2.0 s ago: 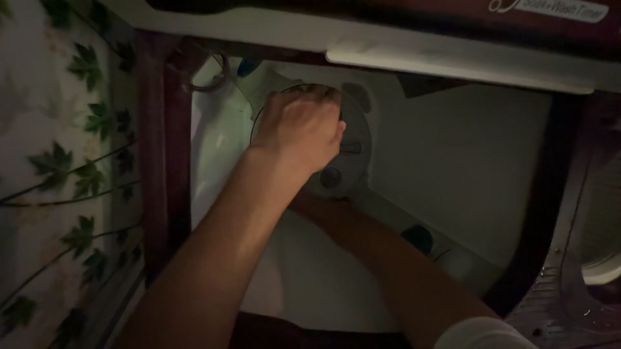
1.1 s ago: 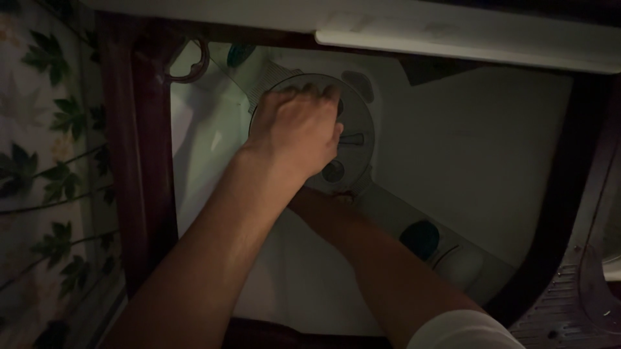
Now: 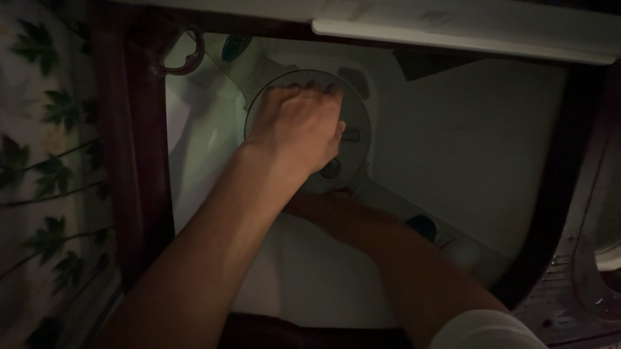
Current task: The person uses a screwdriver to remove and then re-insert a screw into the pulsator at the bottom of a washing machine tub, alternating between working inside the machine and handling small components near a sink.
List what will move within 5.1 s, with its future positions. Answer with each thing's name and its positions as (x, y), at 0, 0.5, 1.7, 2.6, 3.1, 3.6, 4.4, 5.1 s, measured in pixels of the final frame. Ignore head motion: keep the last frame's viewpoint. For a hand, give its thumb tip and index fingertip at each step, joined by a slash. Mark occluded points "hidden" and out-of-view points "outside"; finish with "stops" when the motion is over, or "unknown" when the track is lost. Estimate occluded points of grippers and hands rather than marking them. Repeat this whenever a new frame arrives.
dark green-handled tool: hidden hidden (401, 135) (396, 125) (369, 156) (345, 183) (323, 181) (323, 181)
left hand: (338, 126)/(325, 109) (333, 131)/(323, 115) (316, 153)/(319, 136) (338, 136)/(339, 126) (282, 124)/(281, 119) (314, 140)/(313, 127) (301, 139)/(311, 117) (298, 156)/(309, 135)
right hand: (251, 191)/(252, 187) (255, 207)/(252, 199) (364, 150)/(375, 147) (342, 131)/(355, 130) (356, 129)/(370, 130) (327, 174)/(337, 174) (327, 121)/(329, 130) (351, 129)/(349, 131)

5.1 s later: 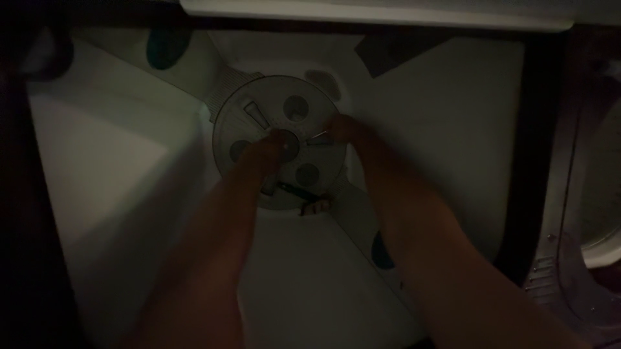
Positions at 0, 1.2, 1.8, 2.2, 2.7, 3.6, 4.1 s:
thin metal screwdriver: (318, 136) hidden hidden hidden (297, 139) hidden hidden
left hand: (267, 164)/(277, 142) (268, 163)/(279, 138) (276, 161)/(282, 137) (276, 157)/(281, 133) (268, 166)/(278, 129) (277, 156)/(278, 141) (277, 138)/(277, 130)
right hand: (327, 132)/(326, 134) (310, 141)/(306, 137) (304, 139)/(308, 141) (299, 142)/(301, 142) (302, 137)/(301, 136) (301, 140)/(304, 144) (290, 131)/(294, 134)

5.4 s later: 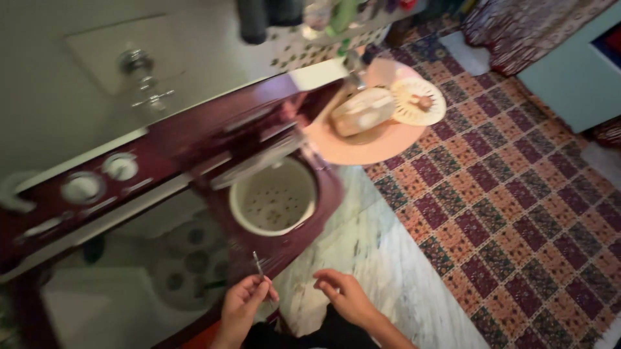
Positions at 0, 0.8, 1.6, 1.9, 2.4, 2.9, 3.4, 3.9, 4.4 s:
thin metal screwdriver: (260, 270) (405, 181) (408, 98) (405, 94) (407, 90) (406, 93) (428, 75) (454, 103) (480, 126)
left hand: (265, 283)/(271, 284) (405, 173)/(411, 176) (409, 98)/(416, 101) (408, 95)/(413, 96) (410, 91)/(414, 92) (410, 94)/(413, 94) (437, 75)/(432, 77) (457, 106)/(454, 111) (481, 131)/(478, 136)
right hand: (320, 285)/(315, 276) (458, 193)/(449, 190) (432, 64)/(428, 60) (386, 42)/(378, 38) (370, 50)/(364, 48) (403, 26)/(400, 22) (430, 76)/(422, 73) (453, 106)/(447, 106) (484, 124)/(477, 124)

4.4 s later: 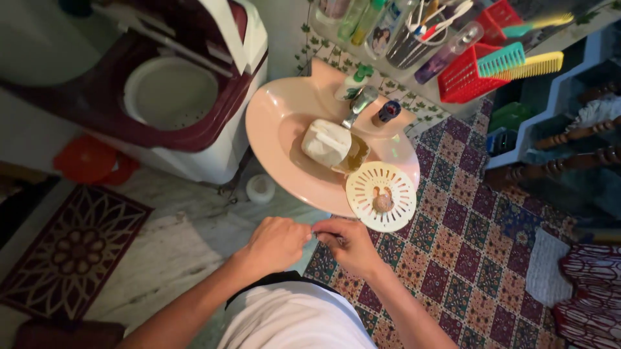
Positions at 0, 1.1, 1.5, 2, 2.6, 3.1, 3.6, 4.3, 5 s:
thin metal screwdriver: (314, 235) (59, 284) outside outside (69, 30) (127, 79) (162, 107) (166, 108) (168, 106)
left hand: (305, 237)/(302, 240) (2, 312)/(14, 308) outside outside (3, 14)/(14, 17) (141, 91)/(143, 90) (139, 100)/(149, 94) (137, 110)/(147, 99) (142, 105)/(146, 98)
right hand: (322, 240)/(316, 230) (76, 285)/(83, 272) (11, 231)/(23, 224) outside (70, 28)/(73, 44) (167, 116)/(174, 119) (159, 106)/(171, 108) (169, 107)/(173, 111) (171, 104)/(175, 107)

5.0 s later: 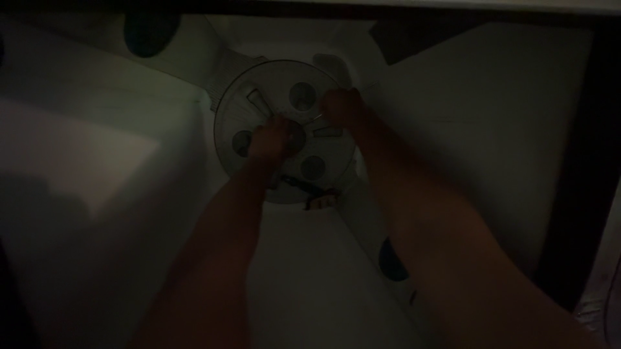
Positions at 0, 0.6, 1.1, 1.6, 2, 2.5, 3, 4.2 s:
thin metal screwdriver: (318, 116) (334, 118) (314, 129) (317, 131) (317, 131) (314, 129) (310, 128) (314, 131)
left hand: (291, 142)/(284, 124) (287, 144)/(285, 123) (289, 146)/(286, 120) (288, 140)/(288, 120) (290, 156)/(282, 121) (293, 143)/(286, 125) (292, 143)/(285, 122) (289, 147)/(289, 126)
right hand: (326, 112)/(327, 112) (321, 130)/(328, 127) (316, 134)/(320, 136) (321, 135)/(323, 136) (324, 134)/(328, 135) (310, 135)/(314, 136) (320, 127)/(324, 128) (319, 130)/(325, 130)

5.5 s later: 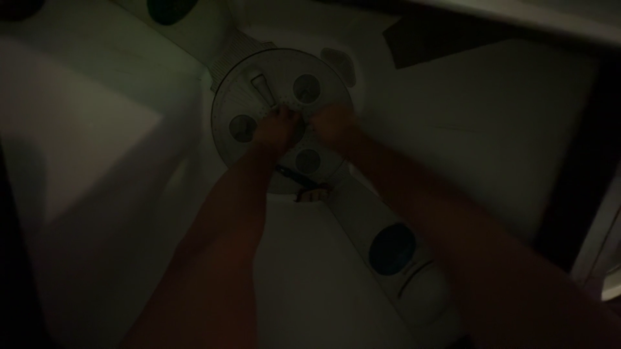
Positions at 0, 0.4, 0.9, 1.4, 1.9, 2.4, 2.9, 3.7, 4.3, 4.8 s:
thin metal screwdriver: (310, 121) (315, 128) (313, 122) (313, 128) (315, 128) (310, 128) (322, 108) (324, 124) (320, 132) (314, 135)
round grey pulsator cap: (295, 127) (295, 127) (295, 127) (295, 127) (295, 127) (295, 127) (294, 129) (274, 97) (262, 120) hidden
left hand: (290, 143)/(295, 117) (295, 134)/(292, 122) (299, 130)/(298, 117) (298, 132)/(299, 118) (296, 133)/(298, 112) (289, 138)/(293, 120) (290, 140)/(297, 121) (274, 125)/(278, 106) (245, 136)/(262, 117) (256, 154)/(266, 144)
right hand: (318, 134)/(319, 131) (316, 135)/(324, 140) (315, 132)/(323, 133) (313, 133)/(317, 135) (312, 135)/(323, 142) (310, 133)/(322, 139) (323, 117)/(337, 117) (328, 130)/(343, 128) (325, 143)/(338, 144) (316, 149)/(327, 150)

